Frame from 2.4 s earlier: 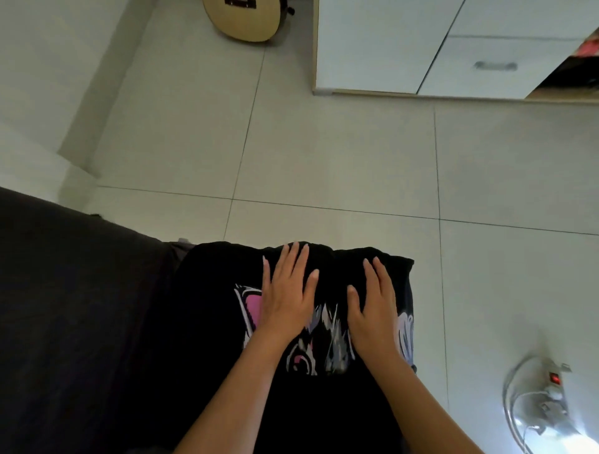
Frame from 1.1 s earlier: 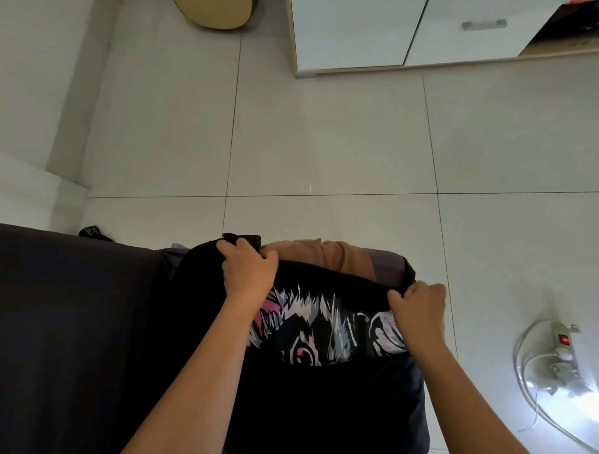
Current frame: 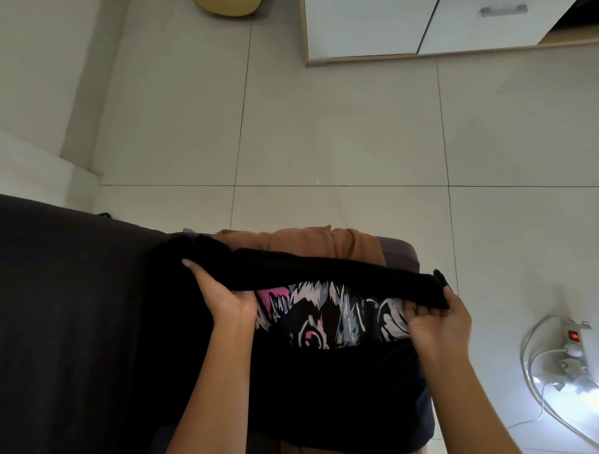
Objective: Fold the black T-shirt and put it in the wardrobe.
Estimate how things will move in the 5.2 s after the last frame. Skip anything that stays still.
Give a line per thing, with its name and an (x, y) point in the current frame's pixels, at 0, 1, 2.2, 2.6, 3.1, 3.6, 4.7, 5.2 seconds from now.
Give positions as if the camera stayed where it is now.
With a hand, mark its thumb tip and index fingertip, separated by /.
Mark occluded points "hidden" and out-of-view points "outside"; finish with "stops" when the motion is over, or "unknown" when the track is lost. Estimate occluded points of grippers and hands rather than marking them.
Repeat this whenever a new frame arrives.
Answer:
black printed T-shirt: (309, 344) (297, 365) (278, 381) (290, 372) (290, 370) (289, 376) (269, 373) (274, 364)
left hand: (193, 252)/(212, 243) (201, 359)/(197, 358) (199, 431)/(206, 431) (209, 453)/(201, 434) (197, 452)/(203, 432) outside/(190, 446) (195, 297)/(191, 273) (210, 291)/(209, 275)
right hand: (437, 287)/(433, 277) (384, 368)/(397, 374) (267, 394)/(270, 403) (244, 411)/(242, 431) (236, 434)/(243, 448) (247, 434)/(261, 427) (280, 305)/(284, 285) (297, 299)/(302, 282)

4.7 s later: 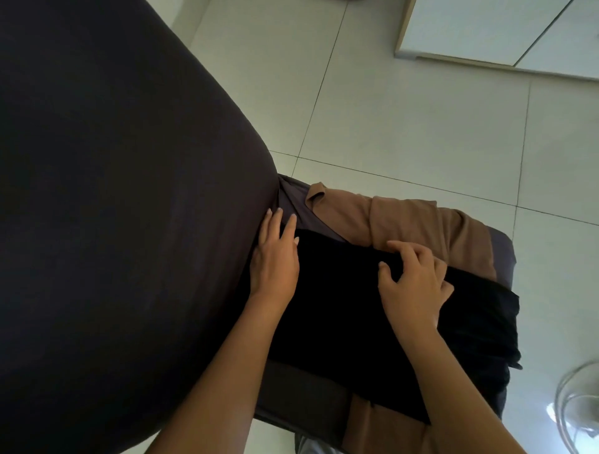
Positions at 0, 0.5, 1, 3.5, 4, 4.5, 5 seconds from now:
left hand: (294, 235)/(291, 212) (302, 235)/(306, 219) (450, 320)/(449, 281) unknown
right hand: (384, 261)/(389, 243) (397, 261)/(405, 246) (513, 344)/(503, 350) unknown

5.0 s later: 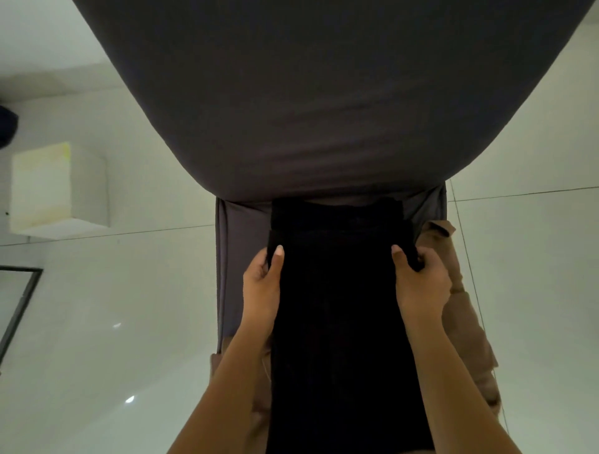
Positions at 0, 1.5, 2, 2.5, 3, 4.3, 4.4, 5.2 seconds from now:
black printed T-shirt: (342, 323) (340, 315) (341, 323) (326, 351) (299, 407) hidden hidden hidden
left hand: (282, 247)/(292, 256) (294, 386)/(276, 341) (340, 447)/(352, 380) (347, 370)/(344, 334) unknown
right hand: (398, 245)/(401, 252) (400, 364)/(409, 324) (410, 400)/(419, 433) (436, 386)/(398, 371) (418, 424)/(339, 371) unknown

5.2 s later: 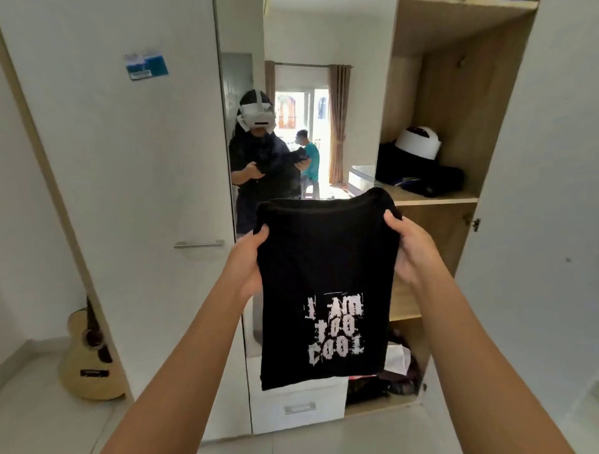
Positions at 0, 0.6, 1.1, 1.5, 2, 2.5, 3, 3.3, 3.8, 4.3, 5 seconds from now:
black printed T-shirt: (326, 290) (403, 244) (438, 259) (420, 253) (393, 276) (397, 297) (390, 296) (385, 299) stops
left hand: (272, 227)/(284, 227) (368, 220)/(373, 217) (404, 239)/(403, 237) (389, 247)/(380, 246) (377, 252)/(373, 252) (367, 295)/(353, 301) (370, 293)/(362, 285) (380, 299)/(369, 291) (376, 298)/(364, 292) (377, 295)/(369, 289) (409, 245)/(397, 239)
right hand: (382, 216)/(372, 213) (441, 211)/(440, 210) (464, 228)/(464, 234) (439, 237)/(444, 241) (412, 268)/(414, 266) (431, 301)/(434, 303) (414, 296)/(419, 289) (398, 297)/(401, 299) (396, 297)/(398, 299) (405, 299)/(404, 291) (439, 241)/(435, 234)

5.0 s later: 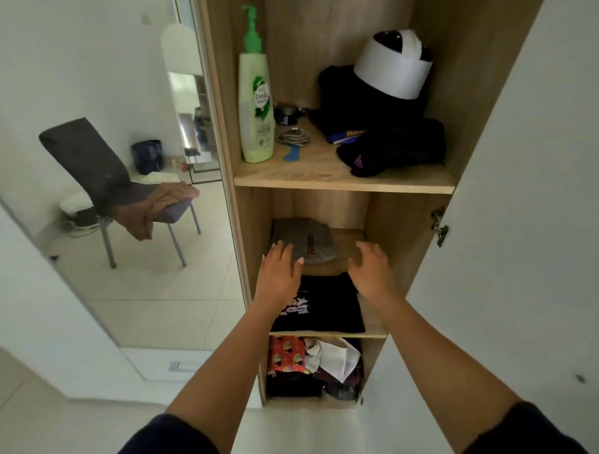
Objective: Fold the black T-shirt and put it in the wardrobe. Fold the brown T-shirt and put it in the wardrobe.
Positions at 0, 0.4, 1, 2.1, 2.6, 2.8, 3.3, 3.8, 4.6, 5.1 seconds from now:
left hand: (299, 257)/(289, 242) (262, 331)/(244, 307) outside unknown
right hand: (352, 258)/(357, 242) (302, 319)/(304, 290) outside unknown

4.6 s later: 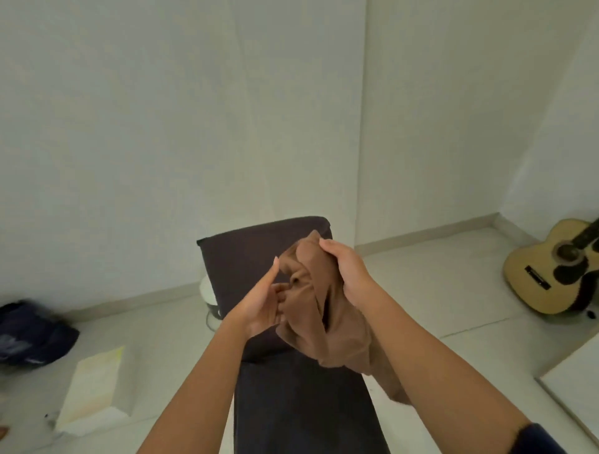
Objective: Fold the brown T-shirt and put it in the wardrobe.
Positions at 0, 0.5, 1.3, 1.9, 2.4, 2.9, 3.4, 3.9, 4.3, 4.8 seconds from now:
brown T-shirt: (326, 314) (253, 241) (159, 279) (126, 312) (146, 364) outside outside outside outside outside
left hand: (282, 261)/(302, 287) (176, 117)/(194, 109) outside/(20, 76) (0, 168)/(6, 172) (27, 243)/(44, 240) (22, 395)/(40, 379) unknown
right hand: (317, 243)/(309, 247) (308, 87)/(303, 111) (236, 133)/(260, 142) (288, 166)/(288, 188) (291, 216)/(289, 234) (346, 292)/(338, 292) outside outside outside (384, 382)/(382, 379)

